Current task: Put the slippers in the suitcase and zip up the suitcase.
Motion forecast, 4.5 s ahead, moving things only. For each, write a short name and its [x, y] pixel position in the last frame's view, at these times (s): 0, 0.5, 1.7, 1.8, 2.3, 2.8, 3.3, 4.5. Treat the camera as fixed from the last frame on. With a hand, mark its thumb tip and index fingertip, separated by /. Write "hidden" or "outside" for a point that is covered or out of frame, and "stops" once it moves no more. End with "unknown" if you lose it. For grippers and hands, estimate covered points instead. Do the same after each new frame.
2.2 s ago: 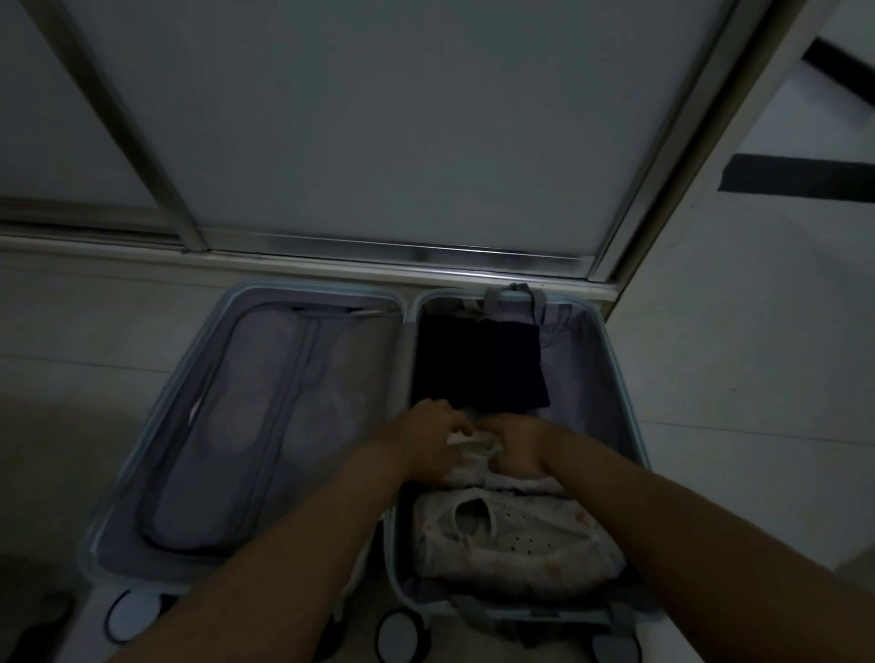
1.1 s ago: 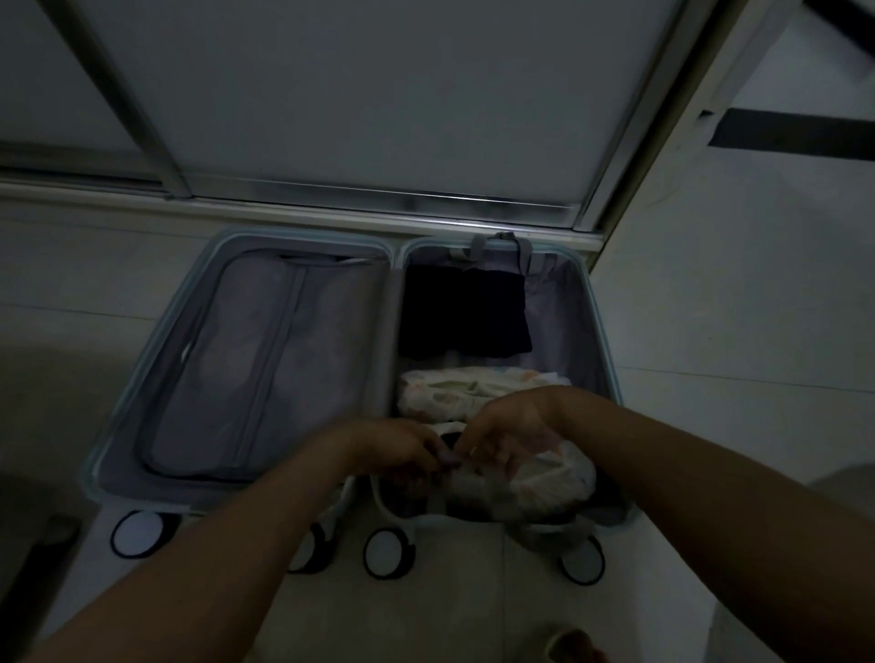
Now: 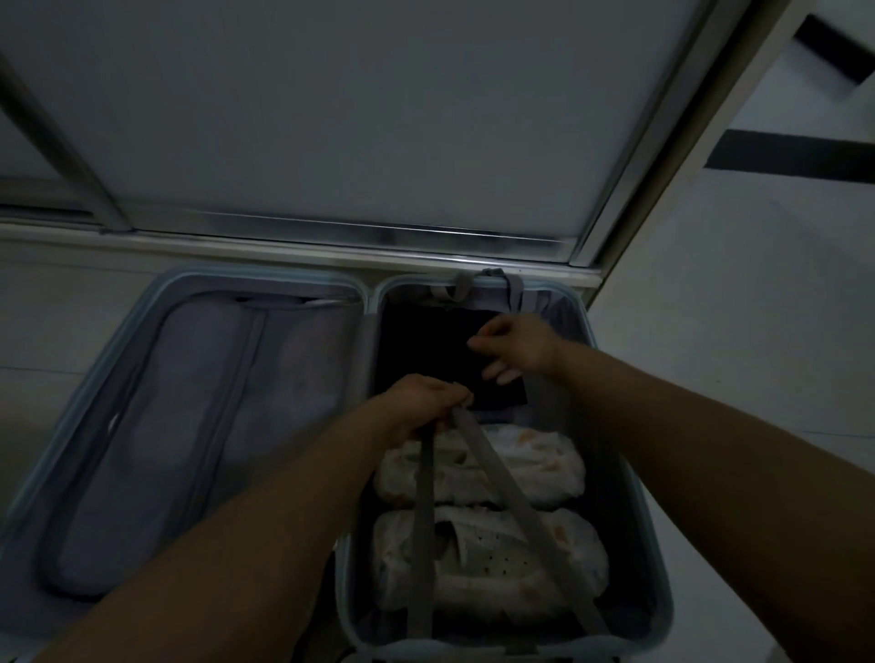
left hand: [465, 385]/[470, 400] [451, 344]/[457, 350] [473, 352]/[478, 368] [465, 357]/[480, 368] [469, 387]/[484, 385] [478, 378]/[494, 374] [479, 375]/[488, 371] [338, 314]/[336, 299]
right hand: [471, 346]/[477, 342] [498, 279]/[512, 275] [476, 354]/[479, 363] [476, 359]/[475, 365] [471, 353]/[473, 364] [487, 351]/[491, 361] [475, 357]/[473, 372] [350, 295]/[356, 284]

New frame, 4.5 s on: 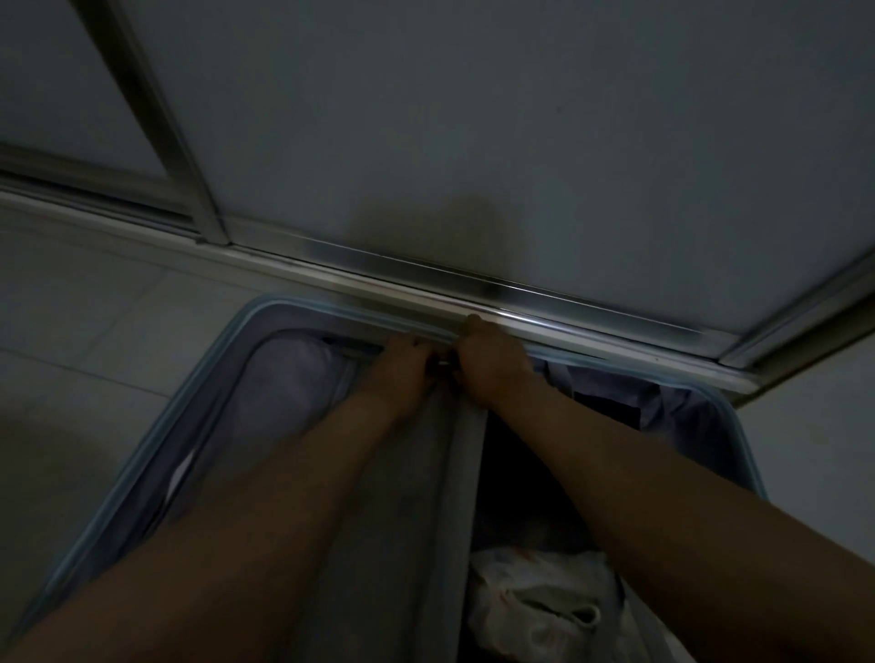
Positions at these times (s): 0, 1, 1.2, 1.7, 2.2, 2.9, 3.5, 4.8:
left hand: [437, 379]/[435, 359] [461, 348]/[451, 357] [458, 345]/[439, 350] [337, 324]/[330, 324] [243, 339]/[230, 355] [185, 382]/[204, 368] [77, 583]/[121, 523] outside/[259, 615]
right hand: [454, 359]/[460, 345] [468, 362]/[469, 353] [462, 360]/[465, 352] [381, 354]/[380, 331] [243, 356]/[256, 341] [217, 385]/[209, 405] [84, 661]/outside outside

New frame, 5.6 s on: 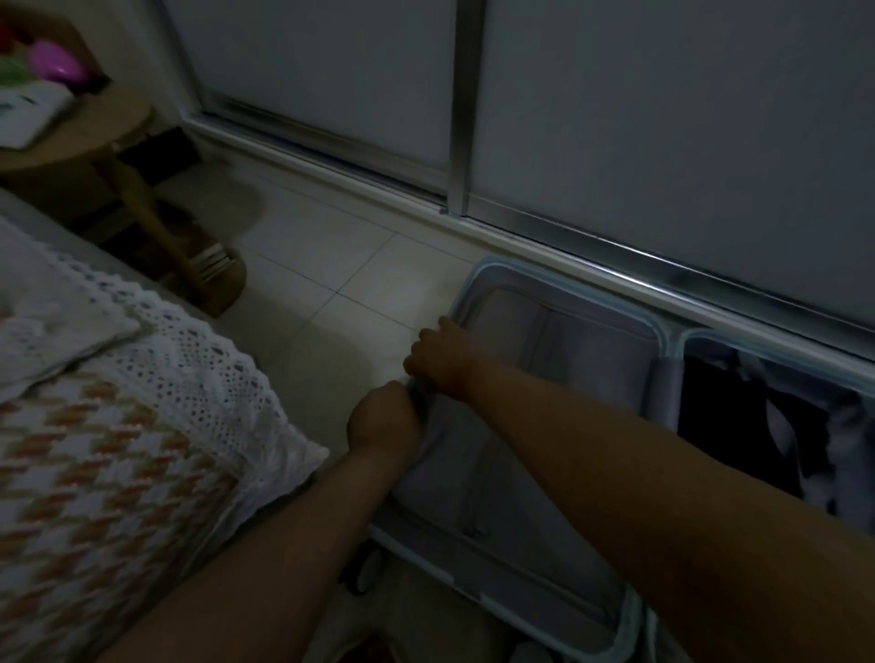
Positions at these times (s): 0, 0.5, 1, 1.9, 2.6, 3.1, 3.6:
light blue hard-shell suitcase: [602, 472] [632, 481] [781, 510] [822, 577] outside outside outside
left hand: [410, 397]/[398, 404] [596, 377]/[502, 353] outside outside [800, 592]/[784, 556] [645, 607]/[662, 560] [670, 612]/[645, 608]
right hand: [424, 369]/[417, 360] [580, 320]/[558, 323] outside outside outside/[847, 618] outside/[724, 639] outside/[737, 643]

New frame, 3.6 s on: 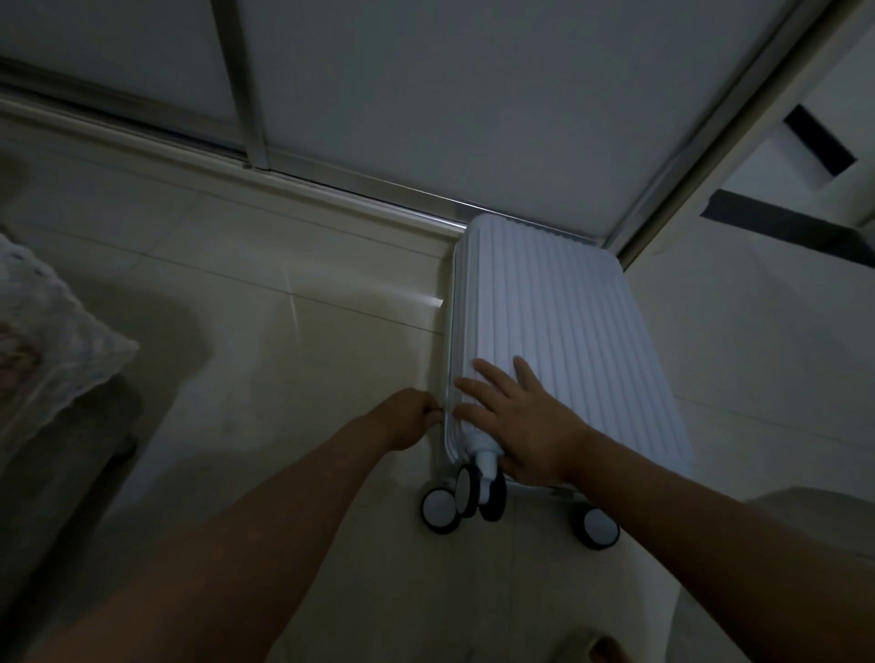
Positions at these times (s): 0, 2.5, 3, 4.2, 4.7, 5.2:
light blue hard-shell suitcase: [554, 358] [565, 369] [537, 363] [411, 307] [388, 306] [393, 308]
left hand: [438, 413]/[428, 422] [534, 466]/[565, 372] [500, 462]/[560, 401] [207, 377]/[227, 363] [271, 407]/[275, 387] [276, 436]/[274, 455]
right hand: [492, 464]/[459, 404] [582, 559]/[567, 549] [583, 471]/[578, 405] [292, 428]/[251, 358] [302, 427]/[292, 379] [303, 428]/[293, 382]

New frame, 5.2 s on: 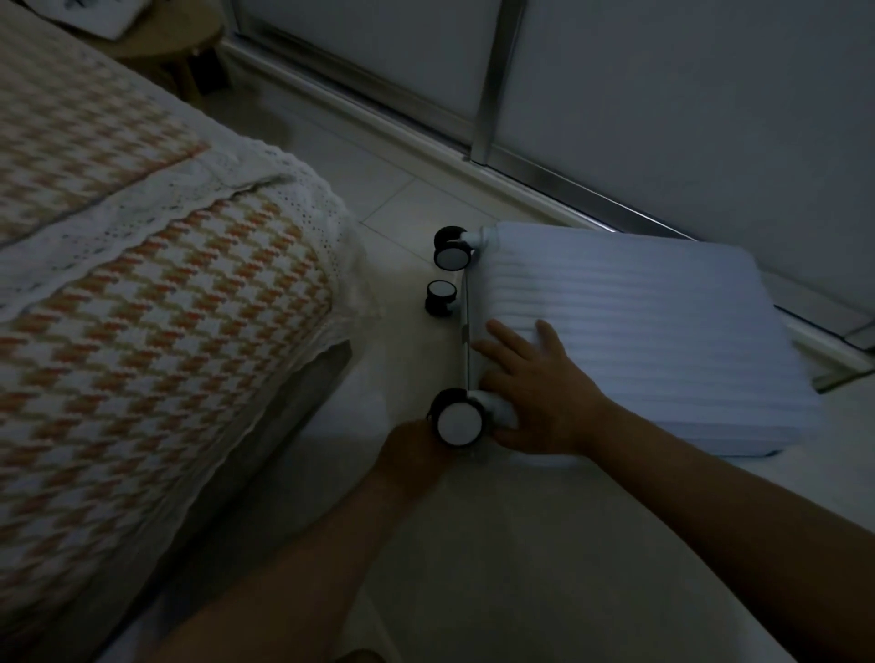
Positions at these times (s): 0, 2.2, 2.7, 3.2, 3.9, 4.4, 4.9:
light blue hard-shell suitcase: [622, 342] [646, 356] [641, 349] [614, 347] [633, 378] [602, 388] [604, 370]
left hand: [455, 429]/[445, 444] [548, 466]/[575, 359] [543, 424]/[572, 333] [748, 428]/[768, 347] [807, 403]/[749, 385] [683, 413]/[659, 347] [678, 348]/[657, 307]
right hand: [493, 434]/[489, 383] [458, 464]/[456, 499] [605, 470]/[624, 494] [721, 462]/[726, 480] [824, 443]/[818, 482] [701, 362]/[725, 304] [785, 383]/[772, 368]

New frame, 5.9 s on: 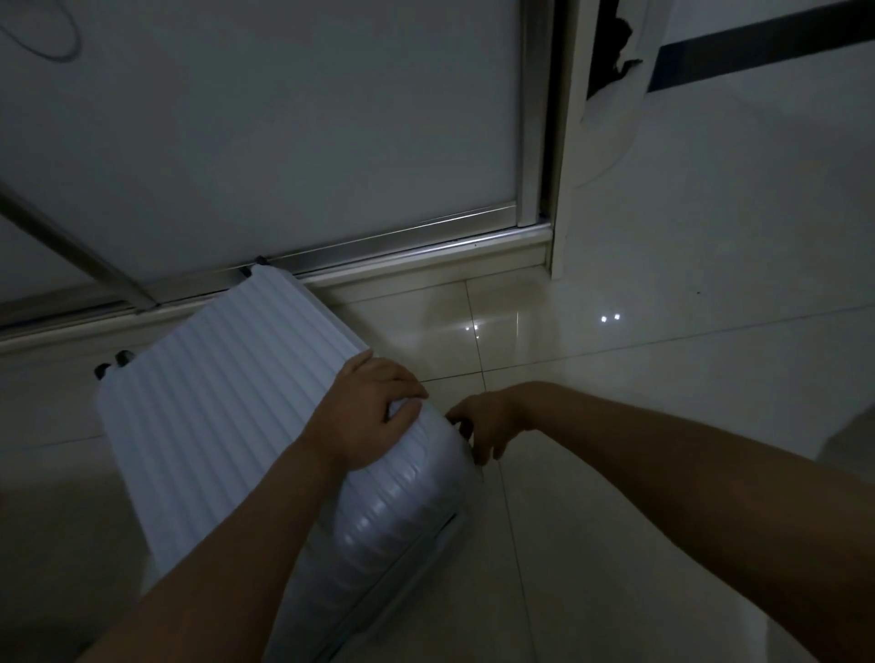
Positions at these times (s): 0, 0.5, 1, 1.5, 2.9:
light blue hard-shell suitcase: [280, 458] [270, 463] [290, 422] [271, 445] [324, 376]
left hand: [417, 394]/[427, 394] [453, 495]/[450, 411] [486, 390]/[465, 328] [347, 643]/[355, 475] [417, 447]/[387, 362]
right hand: [481, 459]/[448, 425] [485, 463]/[492, 462] [421, 572]/[426, 561] [455, 503]/[462, 500] [424, 484]/[437, 499]

